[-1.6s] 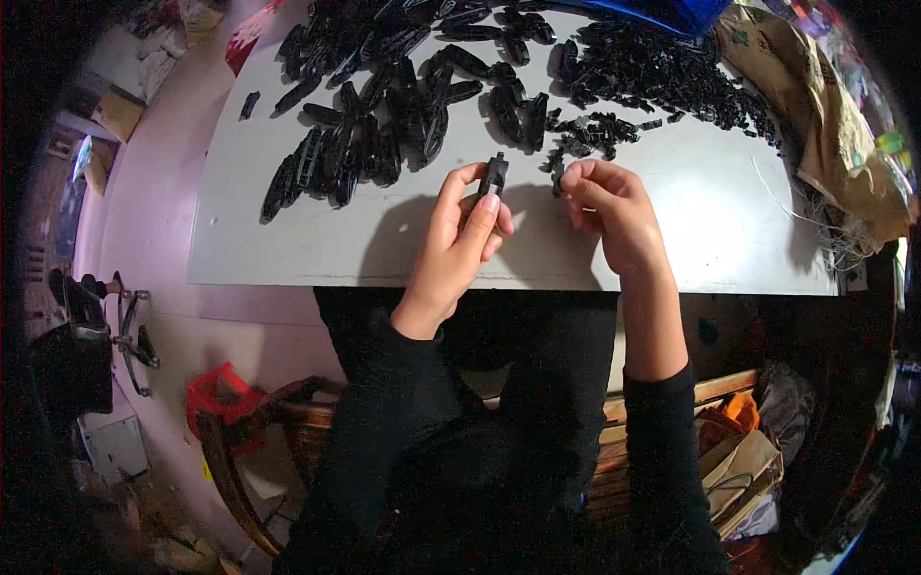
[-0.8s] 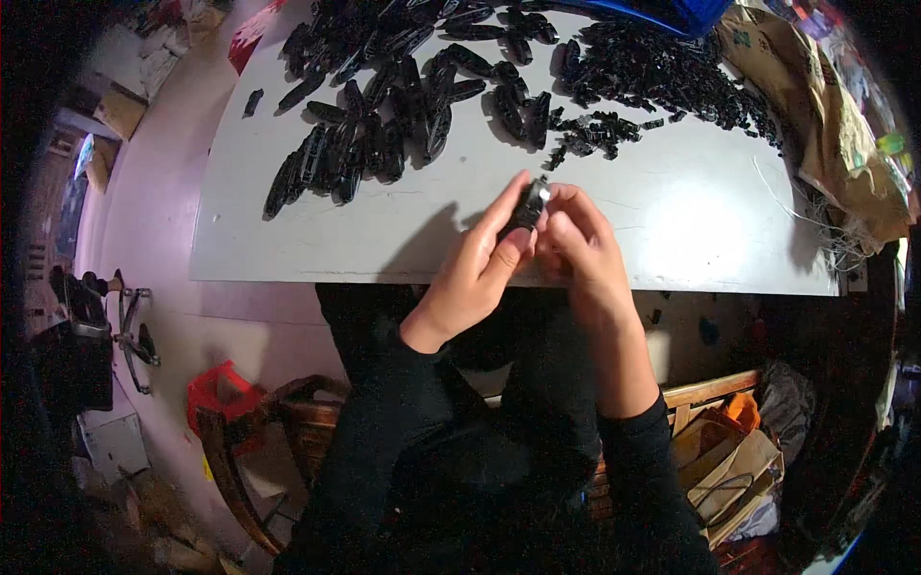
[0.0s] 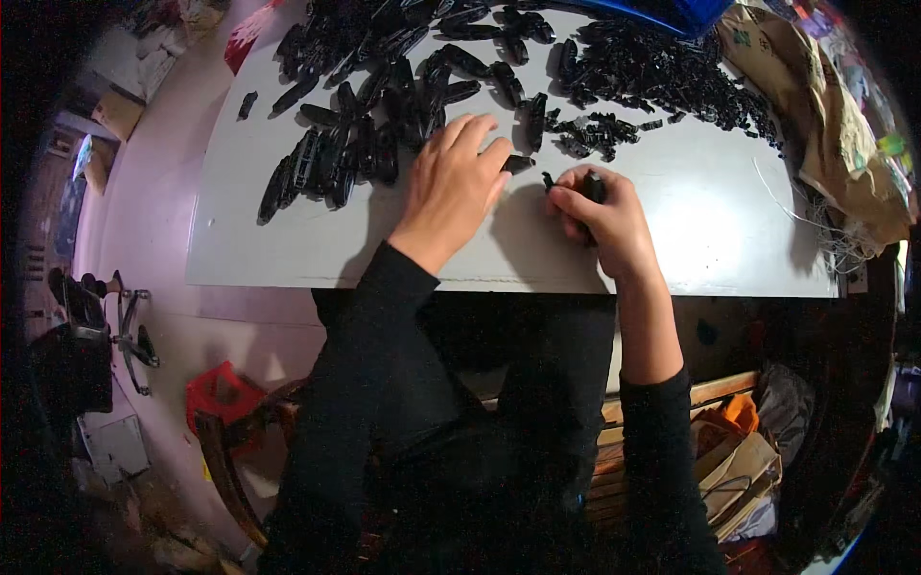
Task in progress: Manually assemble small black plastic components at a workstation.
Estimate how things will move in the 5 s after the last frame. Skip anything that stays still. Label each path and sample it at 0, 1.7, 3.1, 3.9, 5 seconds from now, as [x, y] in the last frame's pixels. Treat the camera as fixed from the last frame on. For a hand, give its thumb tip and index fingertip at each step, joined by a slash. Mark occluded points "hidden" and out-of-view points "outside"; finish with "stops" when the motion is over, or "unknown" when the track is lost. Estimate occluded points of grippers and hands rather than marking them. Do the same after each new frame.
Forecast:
black oblong plastic housing: [593, 197] [586, 161] hidden hidden hidden
black oblong plastic housing: [535, 122] [529, 182] [509, 312] hidden hidden
black oblong plastic housing: hidden hidden hidden [462, 145] [512, 198]
left hand: [496, 168]/[502, 143] [525, 190]/[526, 166] [458, 225]/[464, 199] [454, 172]/[457, 151] [513, 226]/[499, 166]
right hand: [551, 191]/[558, 190] [586, 153]/[585, 142] [493, 331]/[497, 293] [596, 122]/[592, 116] [526, 213]/[525, 214]

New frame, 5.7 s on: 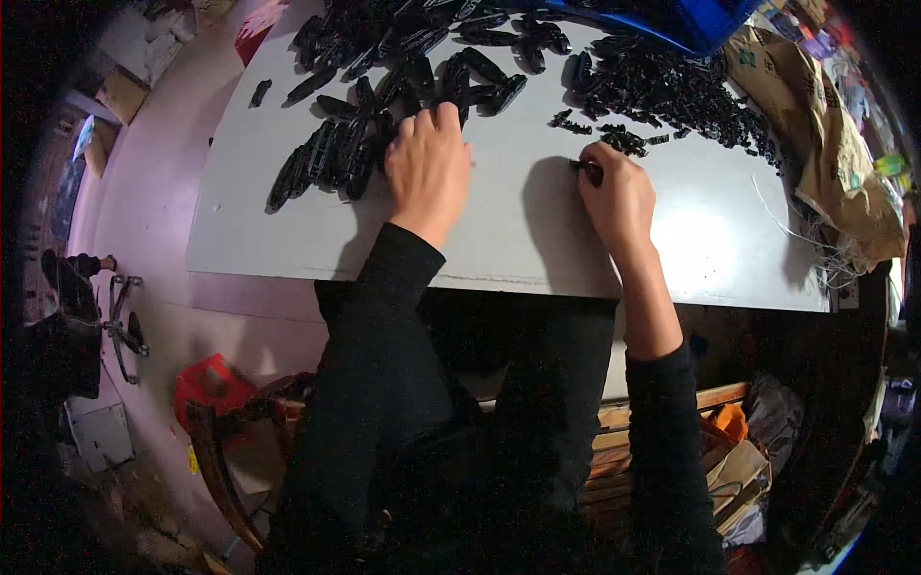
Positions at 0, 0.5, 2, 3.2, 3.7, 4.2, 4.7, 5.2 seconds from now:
black oblong plastic housing: [591, 172] [600, 196] [577, 261] [601, 218] [592, 221] [578, 249] [570, 248] hidden
black oblong plastic housing: [467, 165] [476, 189] [482, 219] hidden hidden hidden hidden hidden
black oblong plastic housing: hidden [461, 91] [461, 91] hidden [471, 123] [497, 204] [518, 217] [536, 313]
small black plastic clip: [576, 164] [566, 190] [527, 246] hidden hidden hidden hidden hidden
small black plastic clip: hidden hidden hidden hidden [550, 163] [524, 237] hidden hidden
left hand: [463, 141]/[446, 126] [477, 209]/[473, 183] [483, 242]/[480, 205] [458, 137]/[482, 105] [486, 128]/[485, 105] [467, 195]/[498, 175] [517, 250]/[515, 184] [494, 239]/[517, 195]
right hand: [595, 173]/[594, 161] [585, 187]/[590, 179] [532, 257]/[537, 256] [608, 155]/[599, 158] [554, 170]/[558, 170] [529, 246]/[531, 246] [528, 233]/[533, 226] [518, 324]/[522, 293]

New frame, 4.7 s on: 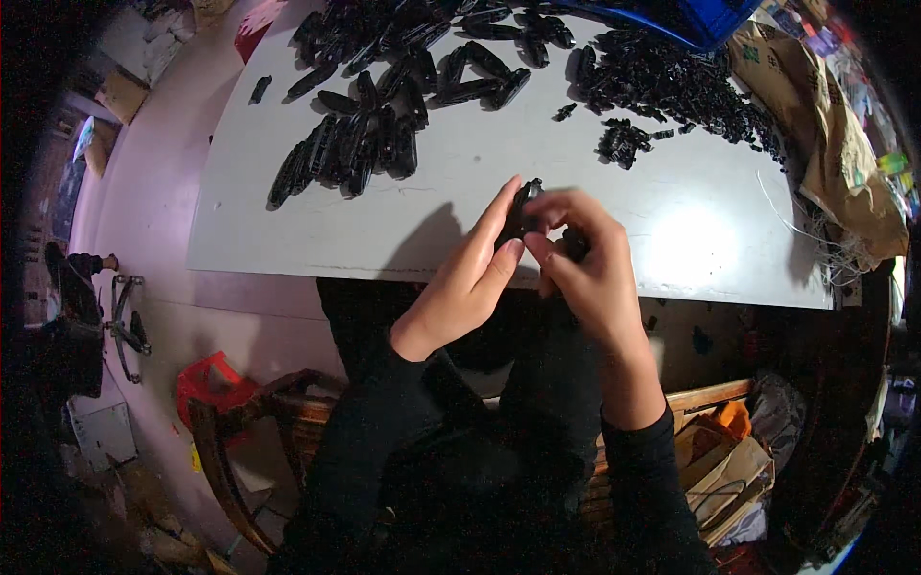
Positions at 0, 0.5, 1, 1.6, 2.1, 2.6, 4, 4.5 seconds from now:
black oblong plastic housing: [521, 213] [540, 310] hidden hidden hidden hidden hidden hidden
black oblong plastic housing: [463, 93] [463, 93] [480, 94] [499, 188] [518, 210] [645, 217] [624, 251] [618, 249]
black oblong plastic housing: [507, 89] [507, 89] [507, 89] [507, 89] [507, 89] [507, 89] [555, 190] [584, 225]
small black plastic clip: [566, 112] [566, 112] [557, 154] [544, 217] [525, 214] hidden hidden hidden
left hand: [519, 247]/[517, 179] [496, 235]/[519, 191] [465, 105]/[467, 91] [492, 196]/[506, 176] [518, 238]/[518, 178] [540, 147]/[534, 113] [549, 214]/[547, 175] [573, 250]/[585, 195]
right hand: [531, 229]/[536, 222] [521, 322]/[525, 291] [549, 122]/[557, 121] [547, 226]/[548, 222] [528, 227]/[539, 210] [644, 204]/[638, 190] [580, 222]/[577, 229] [576, 227]/[578, 231]

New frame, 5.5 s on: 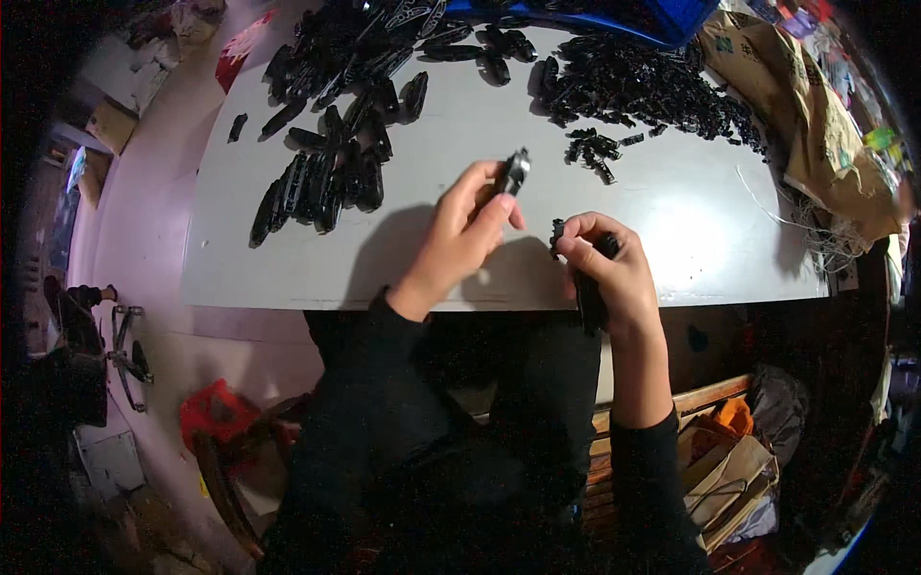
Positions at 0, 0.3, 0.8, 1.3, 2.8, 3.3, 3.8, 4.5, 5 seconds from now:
black oblong plastic housing: [594, 276] [562, 294] hidden hidden hidden hidden hidden hidden hidden
black oblong plastic housing: [511, 175] [508, 237] [506, 325] hidden hidden hidden hidden hidden hidden
black oblong plastic housing: [370, 181] [370, 181] [370, 181] hidden [455, 246] [491, 272] [599, 161] [549, 272] [538, 269]
black oblong plastic housing: hidden hidden hidden hidden [346, 186] [346, 186] [356, 167] [454, 235] [493, 260]
small black plastic clip: [557, 236] [523, 249] hidden hidden hidden hidden hidden hidden hidden
small black plastic clip: hidden [597, 176] [597, 176] [608, 177] [474, 270] hidden hidden hidden hidden
left hand: [508, 189]/[515, 173] [511, 250]/[511, 197] [466, 294]/[474, 241] [370, 185]/[368, 176] [449, 254]/[452, 213] [489, 300]/[482, 226] [367, 184]/[345, 167] [455, 239]/[467, 215] [493, 284]/[496, 221]
right hand: [560, 241]/[564, 240] [520, 266]/[526, 269] [492, 335]/[495, 319] [616, 182]/[616, 172] [493, 272]/[495, 272] [488, 272]/[493, 253] [584, 154]/[592, 149] [508, 270]/[511, 268] [497, 257]/[506, 264]

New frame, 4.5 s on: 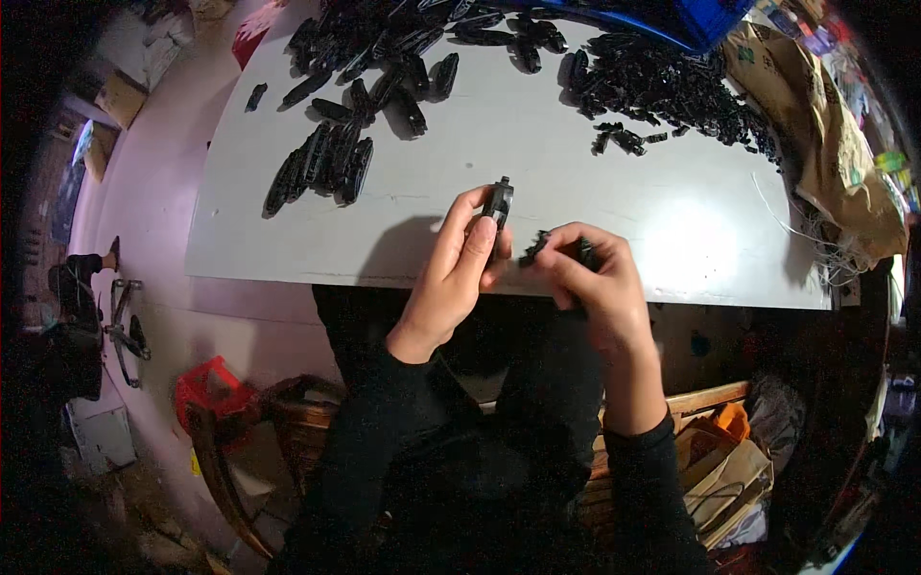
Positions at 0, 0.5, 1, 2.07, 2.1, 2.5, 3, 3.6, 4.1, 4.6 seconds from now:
black oblong plastic housing: [495, 211] [534, 238] [619, 147] hidden hidden hidden hidden hidden hidden hidden
black oblong plastic housing: [409, 112] [409, 112] [440, 121] [536, 268] [534, 282] hidden hidden hidden hidden hidden
black oblong plastic housing: [417, 75] [417, 75] [417, 75] [417, 75] [417, 75] [451, 108] [500, 163] [538, 195] [554, 209] [658, 153]
black oblong plastic housing: [445, 76] [445, 76] [445, 76] [445, 76] [445, 76] [464, 80] [438, 102] [438, 102] [438, 102] [445, 94]
left hand: [493, 217]/[504, 196] [526, 264]/[533, 204] [425, 116]/[432, 100] [506, 285]/[539, 237] [503, 247]/[525, 200] [464, 98]/[454, 77] [495, 164]/[503, 156] [531, 201]/[536, 170] [545, 246]/[547, 177] [442, 110]/[433, 86]
right hand: [543, 252]/[545, 251] [533, 238]/[540, 246] [616, 146]/[616, 134] [521, 276]/[530, 277] [518, 294]/[526, 287] [630, 186]/[626, 177] [619, 172]/[623, 163] [547, 216]/[541, 222] [552, 221]/[545, 224] [646, 153]/[645, 140]

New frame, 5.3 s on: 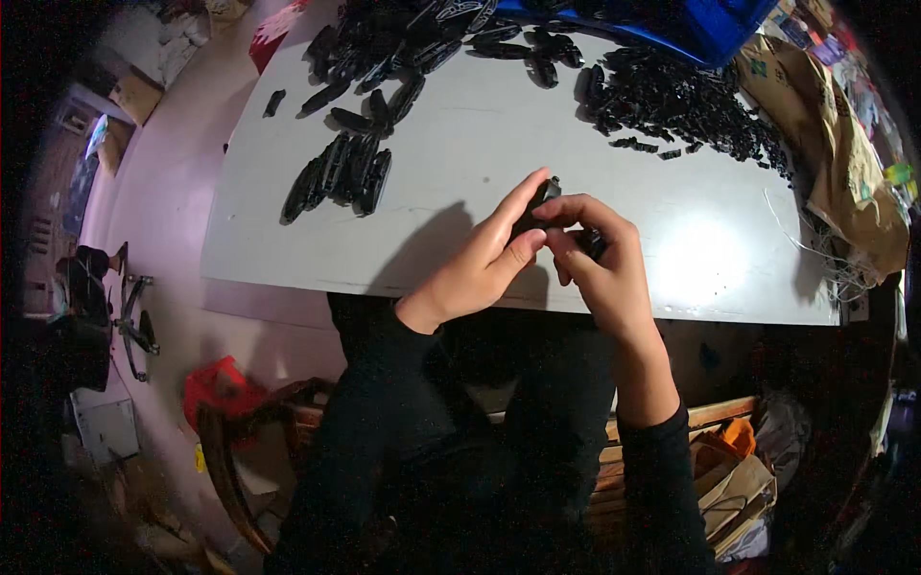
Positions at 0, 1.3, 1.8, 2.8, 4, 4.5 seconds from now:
black oblong plastic housing: [538, 210] [643, 151] [627, 174] [555, 267] hidden hidden
black oblong plastic housing: [374, 183] [418, 188] [490, 199] [514, 249] hidden hidden
black oblong plastic housing: hidden [392, 164] [392, 164] [392, 164] [519, 221] [532, 236]
small black plastic clip: hidden hidden hidden hidden [602, 222] [543, 248]
left hand: [543, 233]/[542, 172] [402, 204]/[400, 188] [503, 217]/[498, 193] [504, 281]/[512, 222] [517, 236]/[521, 204] [526, 261]/[521, 200]
right hand: [549, 236]/[540, 216] [631, 151]/[640, 149] [606, 174]/[618, 176] [513, 264]/[524, 264] [612, 224]/[610, 231] [548, 264]/[547, 265]

